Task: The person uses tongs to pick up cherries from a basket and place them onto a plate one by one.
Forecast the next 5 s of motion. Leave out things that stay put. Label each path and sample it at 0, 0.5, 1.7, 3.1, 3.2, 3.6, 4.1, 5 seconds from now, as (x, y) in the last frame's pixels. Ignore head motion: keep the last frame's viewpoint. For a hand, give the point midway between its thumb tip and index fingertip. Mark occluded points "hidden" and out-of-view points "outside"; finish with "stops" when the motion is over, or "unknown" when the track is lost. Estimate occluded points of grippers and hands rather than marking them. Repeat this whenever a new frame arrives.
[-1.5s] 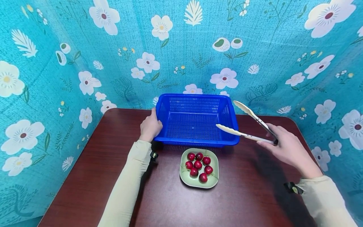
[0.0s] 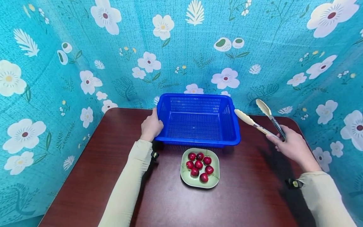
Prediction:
metal tongs with cream tips: (265, 124) (266, 127) (263, 135) (262, 140) stops
right hand: (275, 135) (277, 135) (273, 143) (272, 151) (272, 152) (272, 153) (272, 153) (273, 148)

